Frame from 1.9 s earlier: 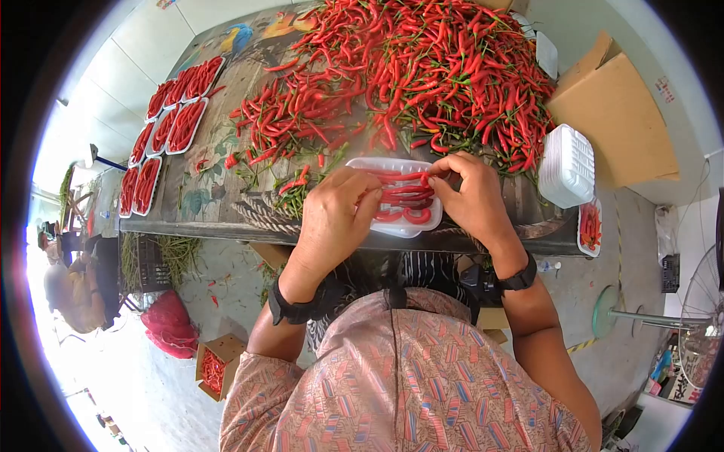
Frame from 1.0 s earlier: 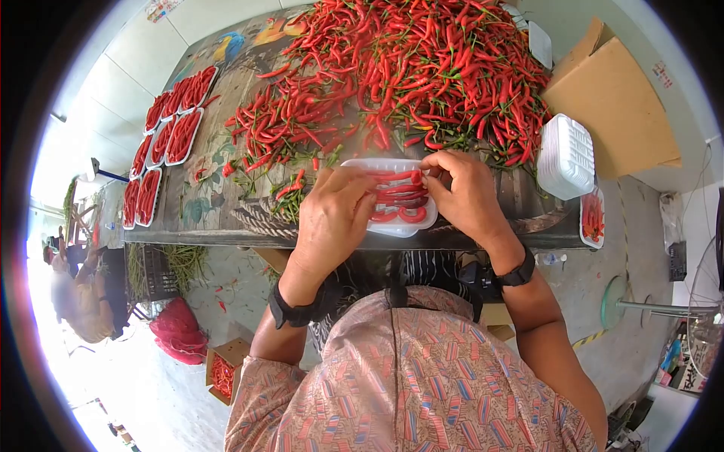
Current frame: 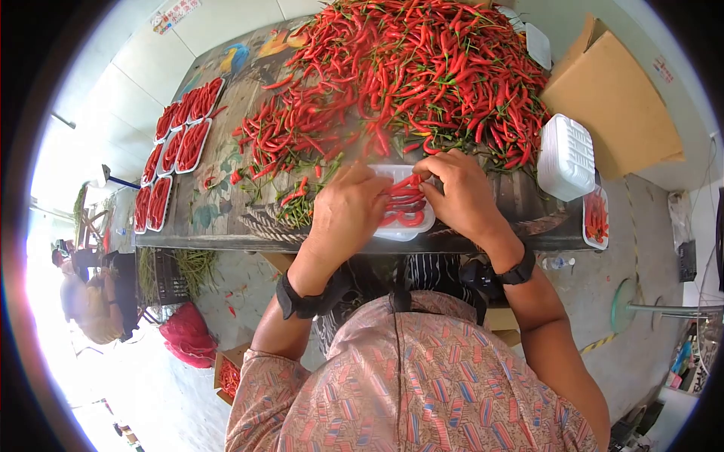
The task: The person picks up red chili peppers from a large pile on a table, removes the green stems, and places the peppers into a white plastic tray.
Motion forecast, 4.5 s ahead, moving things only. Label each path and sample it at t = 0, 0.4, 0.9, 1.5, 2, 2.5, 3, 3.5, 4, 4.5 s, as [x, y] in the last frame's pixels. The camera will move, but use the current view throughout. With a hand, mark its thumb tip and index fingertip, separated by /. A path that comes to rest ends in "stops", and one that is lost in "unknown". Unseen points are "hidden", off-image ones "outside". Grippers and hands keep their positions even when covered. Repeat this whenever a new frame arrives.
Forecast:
curved red chili pepper: hidden hidden [269, 167] [314, 190] [359, 190] [383, 177] [384, 190] [376, 216] [379, 221] [378, 222]
left hand: [383, 198]/[387, 183] [372, 197]/[375, 180] [270, 175]/[265, 165] [298, 206]/[305, 188] [345, 205]/[346, 190] [357, 215]/[356, 208] [365, 225]/[367, 208] [366, 230]/[373, 212] [361, 224]/[361, 210] [351, 218]/[359, 209]
right hand: [423, 182]/[420, 172] [422, 187]/[421, 181] [416, 194]/[414, 184] [355, 201]/[348, 191] [371, 205]/[369, 202] [379, 207]/[374, 199] [378, 221]/[378, 217] [395, 222]/[391, 205] [396, 226]/[394, 216] [404, 215]/[399, 208]

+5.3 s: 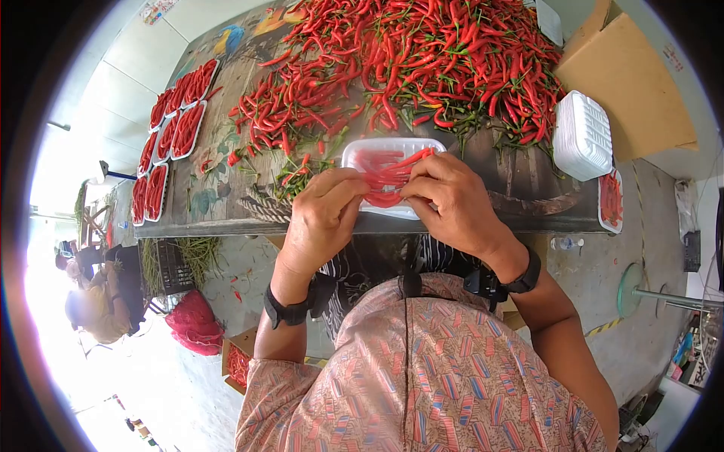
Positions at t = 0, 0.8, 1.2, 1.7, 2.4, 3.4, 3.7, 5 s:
short red chili pepper: hidden hidden hidden hidden [366, 198] [379, 206] [284, 244] hidden
left hand: [355, 195]/[363, 187] [369, 201]/[366, 187] [371, 201]/[377, 185] [302, 168]/[298, 155] [343, 200]/[338, 191] [378, 241]/[366, 226] [297, 263]/[293, 259] [250, 168]/[251, 156]

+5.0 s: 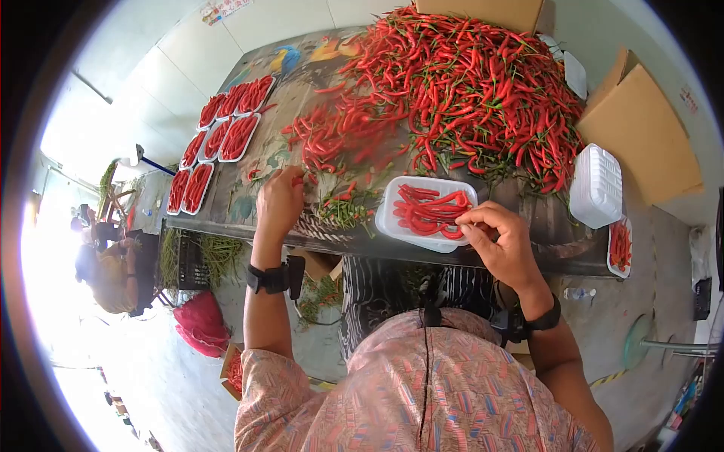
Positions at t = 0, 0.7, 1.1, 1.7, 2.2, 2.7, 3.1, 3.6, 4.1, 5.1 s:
long red chili pepper: hidden [375, 143] [442, 197] [442, 283] [465, 217] [434, 230] stops
left hand: [298, 185]/[300, 174] [355, 174]/[351, 179] [416, 232]/[416, 231] [424, 271]/[422, 271] [416, 276]/[417, 271] [417, 234]/[422, 222] [416, 232]/[421, 222] [414, 232]/[420, 222] [414, 231]/[419, 222] [319, 163]/[321, 155]
right hand: [465, 228]/[461, 223] [466, 222]/[460, 215] [433, 221]/[424, 210] [440, 285]/[437, 280] [484, 225]/[479, 217] [451, 238]/[447, 232] [454, 235]/[459, 230] [454, 232]/[453, 228] [451, 232]/[452, 228] [471, 225]/[473, 221]

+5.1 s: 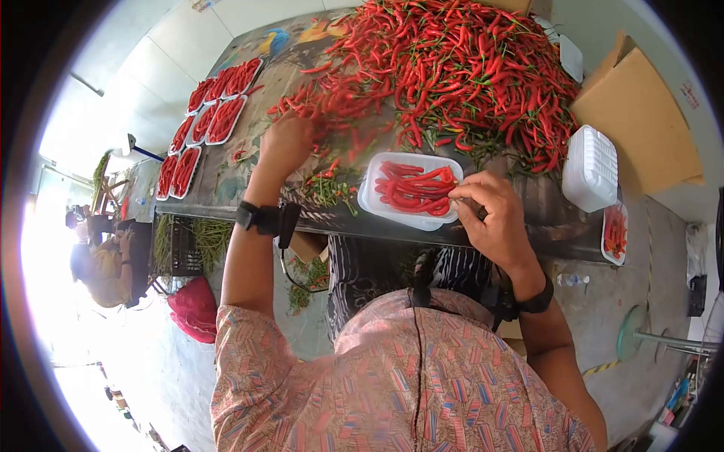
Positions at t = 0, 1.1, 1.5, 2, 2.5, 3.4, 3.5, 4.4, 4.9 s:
long curved red chili pepper: hidden [277, 123] [350, 165] [375, 164] [388, 166] [398, 198] [409, 203] stops
left hand: [303, 142]/[305, 134] [289, 118]/[294, 124] [333, 159]/[349, 163] [372, 182]/[379, 175] [398, 203]/[391, 178] [364, 182]/[369, 171] [372, 184]/[378, 172] [378, 177]/[385, 164] [385, 157]/[387, 144]
right hand: [455, 202]/[457, 197] [418, 195]/[415, 187] [392, 193]/[387, 173] [402, 212]/[397, 199] [408, 213]/[409, 206] [420, 241]/[427, 232] [437, 212]/[440, 204] [433, 192]/[434, 184] [443, 167]/[443, 163]

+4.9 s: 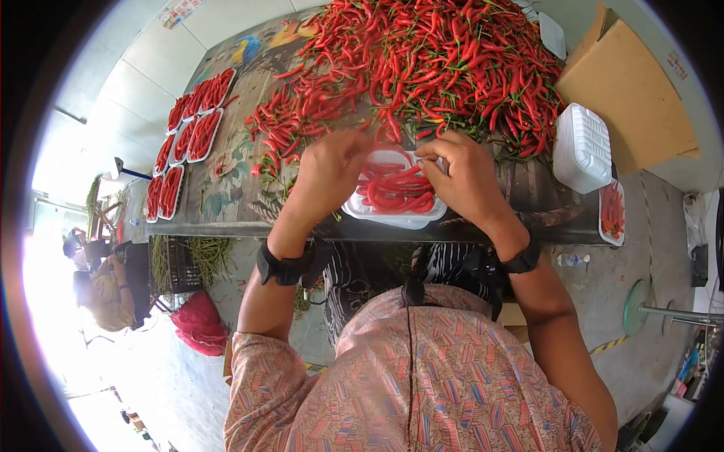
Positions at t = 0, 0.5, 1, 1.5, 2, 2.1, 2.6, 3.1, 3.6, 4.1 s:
thin red chili pepper: hidden hidden hidden hidden hidden hidden [278, 158] [396, 167] [378, 226] [397, 174]
left hand: [362, 157]/[364, 144] [359, 171]/[361, 160] [357, 169]/[358, 155] [358, 176]/[368, 163] [327, 162]/[330, 149] [295, 156]/[295, 149] [272, 171]/[269, 169] [374, 206]/[371, 197] [373, 195]/[373, 190] [367, 188]/[371, 177]
right hand: [423, 162]/[424, 158] [418, 173]/[419, 164] [413, 170]/[410, 161] [410, 177]/[407, 169] [421, 173]/[416, 162] [429, 173]/[424, 162] [432, 178]/[430, 169] [386, 193]/[382, 184] [381, 225]/[376, 223] [424, 178]/[419, 171]

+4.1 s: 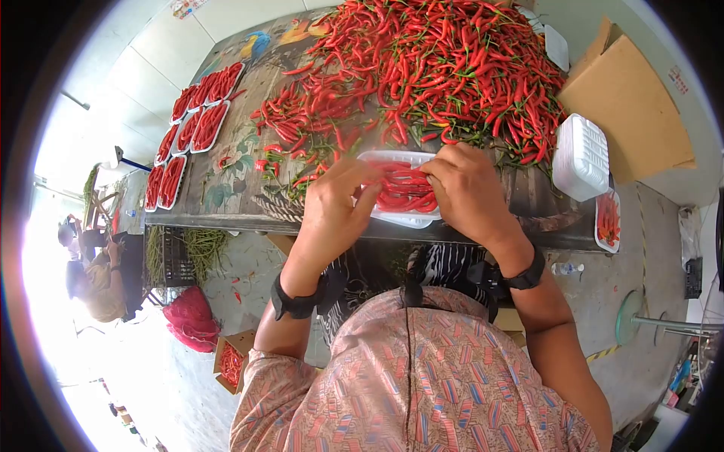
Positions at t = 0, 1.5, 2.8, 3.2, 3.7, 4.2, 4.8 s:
red chili pepper: hidden hidden [265, 133] [393, 204] [404, 219] [410, 193] [408, 162]
left hand: [375, 185]/[379, 175] [374, 171]/[377, 166] [272, 148]/[269, 144] [376, 202]/[386, 192] [402, 223]/[395, 223] [396, 208]/[394, 196] [381, 185]/[383, 164]
right hand: [430, 178]/[426, 171] [430, 175]/[428, 169] [467, 198]/[467, 191] [456, 210]/[450, 199] [406, 230]/[404, 224] [422, 192]/[415, 178] [430, 165]/[431, 156]

